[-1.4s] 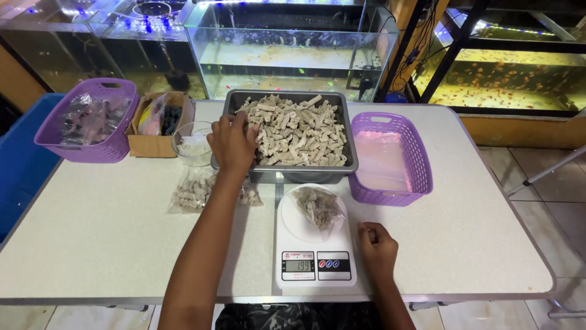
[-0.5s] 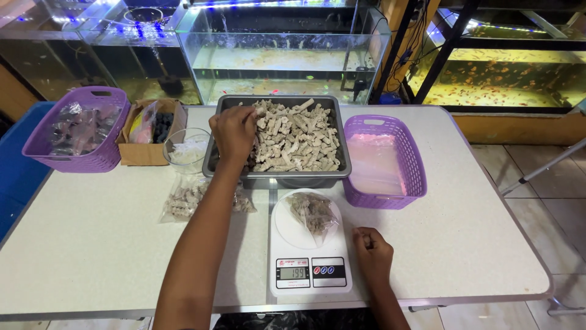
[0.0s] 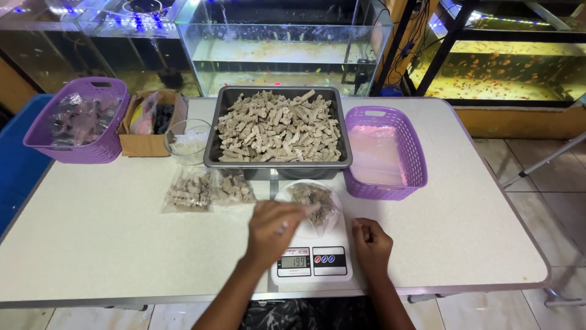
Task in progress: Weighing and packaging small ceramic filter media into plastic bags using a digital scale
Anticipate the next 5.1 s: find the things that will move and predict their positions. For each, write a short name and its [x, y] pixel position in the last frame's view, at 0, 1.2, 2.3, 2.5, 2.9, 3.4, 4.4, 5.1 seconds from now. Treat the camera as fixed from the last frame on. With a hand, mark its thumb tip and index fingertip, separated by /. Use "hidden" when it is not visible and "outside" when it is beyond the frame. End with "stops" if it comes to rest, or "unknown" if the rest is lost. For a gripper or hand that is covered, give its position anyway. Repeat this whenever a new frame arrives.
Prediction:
left hand: [304, 213]/[308, 211] [321, 227]/[316, 230] [320, 241]/[320, 179] [316, 215]/[321, 188] [308, 193]/[317, 188] [312, 225]/[307, 170] [324, 231]/[318, 192] [323, 225]/[315, 184]
right hand: [356, 224]/[355, 223] [358, 222]/[357, 223] [352, 226]/[353, 224] [351, 225]/[353, 223] [319, 235]/[338, 207] [309, 222]/[322, 185] [328, 191]/[327, 180] [333, 184]/[336, 178]

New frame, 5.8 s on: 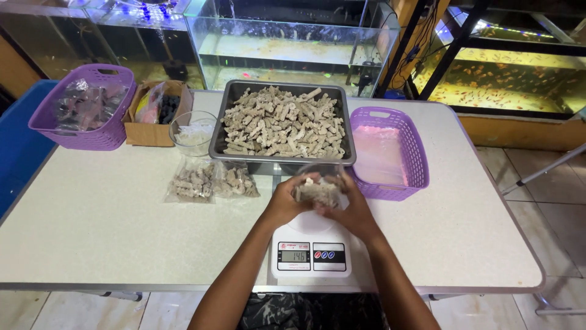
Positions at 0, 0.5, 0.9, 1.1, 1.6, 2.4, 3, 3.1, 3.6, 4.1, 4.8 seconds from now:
filled plastic bag of ceramic media: [319, 191] [317, 188] [316, 190] [315, 191] [301, 197] [208, 193] [151, 175] [155, 171] [165, 163] [157, 171] [157, 171]
left hand: [323, 208]/[318, 175] [324, 221]/[315, 171] [323, 215]/[313, 176] [323, 217]/[311, 176] [333, 217]/[272, 176] [240, 207]/[191, 178] [166, 178]/[136, 158] [168, 174]/[144, 155] [183, 164]/[156, 153] [154, 162]/[130, 156] [236, 197]/[227, 184]
right hand: [315, 214]/[339, 167] [316, 200]/[319, 172] [313, 225]/[323, 174] [313, 213]/[320, 176] [313, 219]/[320, 191] [328, 210]/[339, 191] [351, 209]/[362, 197] [353, 209]/[362, 197] [354, 211]/[362, 197] [351, 209]/[359, 198] [348, 211]/[355, 199]

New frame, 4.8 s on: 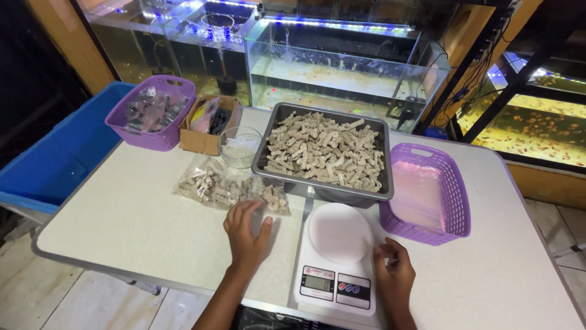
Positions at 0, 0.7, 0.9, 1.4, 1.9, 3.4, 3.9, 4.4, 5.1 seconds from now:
clear plastic bag: hidden hidden hidden hidden [408, 204] [328, 291] [327, 296] [333, 290] [330, 288]
left hand: [269, 218]/[261, 203] [299, 245]/[297, 231] [298, 244]/[297, 231] [299, 241]/[297, 232] [298, 242]/[298, 233] [298, 252]/[308, 256] [306, 256]/[307, 260] [319, 275]/[306, 245] [298, 252]/[299, 241]
right hand: [377, 252]/[385, 240] [377, 250]/[381, 242] [383, 248]/[392, 237] [417, 211]/[414, 193] [412, 211]/[410, 203] [362, 285]/[362, 277] [364, 291]/[365, 276] [365, 286]/[377, 284] [368, 281]/[373, 287]

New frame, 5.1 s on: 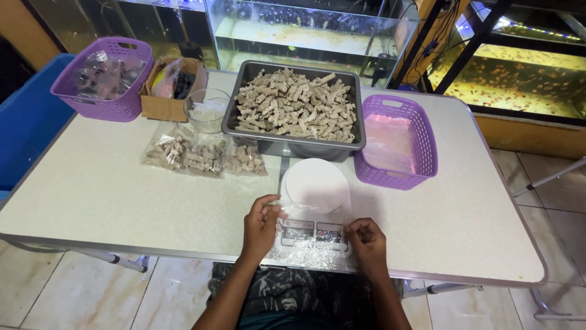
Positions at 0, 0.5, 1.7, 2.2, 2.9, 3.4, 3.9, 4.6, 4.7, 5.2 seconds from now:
clear plastic bag: [311, 237] [314, 236] [321, 220] [320, 220] [319, 216] [320, 221] [319, 222] [317, 218] [317, 218] [324, 220]
left hand: [278, 207]/[279, 197] [293, 223]/[284, 200] [295, 226]/[296, 212] [292, 223]/[293, 208] [285, 221]/[290, 209] [293, 225]/[294, 208] [298, 228]/[296, 206] [308, 252]/[294, 199] [308, 254]/[294, 199] [311, 273]/[325, 197]
right hand: [346, 226]/[352, 231] [346, 229]/[343, 222] [357, 223]/[356, 216] [350, 229]/[353, 217] [353, 228]/[353, 216] [346, 234]/[349, 222] [340, 240]/[350, 209] [335, 245]/[344, 208] [331, 245]/[344, 208] [330, 242]/[341, 212]

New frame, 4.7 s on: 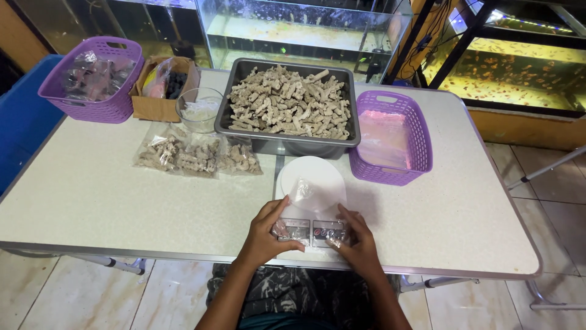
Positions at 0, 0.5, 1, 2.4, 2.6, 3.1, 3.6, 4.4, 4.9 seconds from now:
clear plastic bag: [312, 215] [320, 217] [325, 207] [318, 163] [317, 161] [323, 165] [327, 166] stops
long ceramic media stick: [319, 76] [319, 76] [319, 76] [319, 76] [319, 76] [319, 76] [319, 76] [339, 68] [354, 132]
left hand: [304, 252]/[288, 197] [307, 270]/[319, 194] [322, 242]/[333, 180] [338, 192]/[299, 140] [343, 193]/[297, 145] [337, 185]/[289, 151] [328, 183]/[291, 156] [328, 181]/[300, 149] [306, 160]/[294, 141]
right hand: [327, 242]/[339, 204] [326, 238]/[336, 209] [331, 232]/[338, 188] [322, 180]/[322, 147] [319, 175]/[320, 139] [345, 86]/[339, 91] [327, 81]/[319, 67] [356, 72]/[352, 67] [382, 134]/[376, 128]

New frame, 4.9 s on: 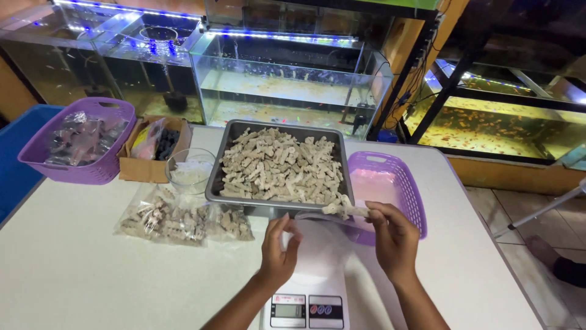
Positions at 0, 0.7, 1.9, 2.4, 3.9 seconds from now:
long ceramic media stick: [346, 209] [333, 230] [320, 263] hidden [309, 257]
left hand: [298, 235]/[286, 217] [300, 239]/[297, 237] [307, 226]/[310, 224] [297, 228]/[288, 214] [313, 247]/[310, 221]
right hand: [373, 213]/[368, 204] [358, 230]/[352, 223] [311, 238]/[316, 241] [326, 243]/[328, 242] [317, 254]/[320, 238]

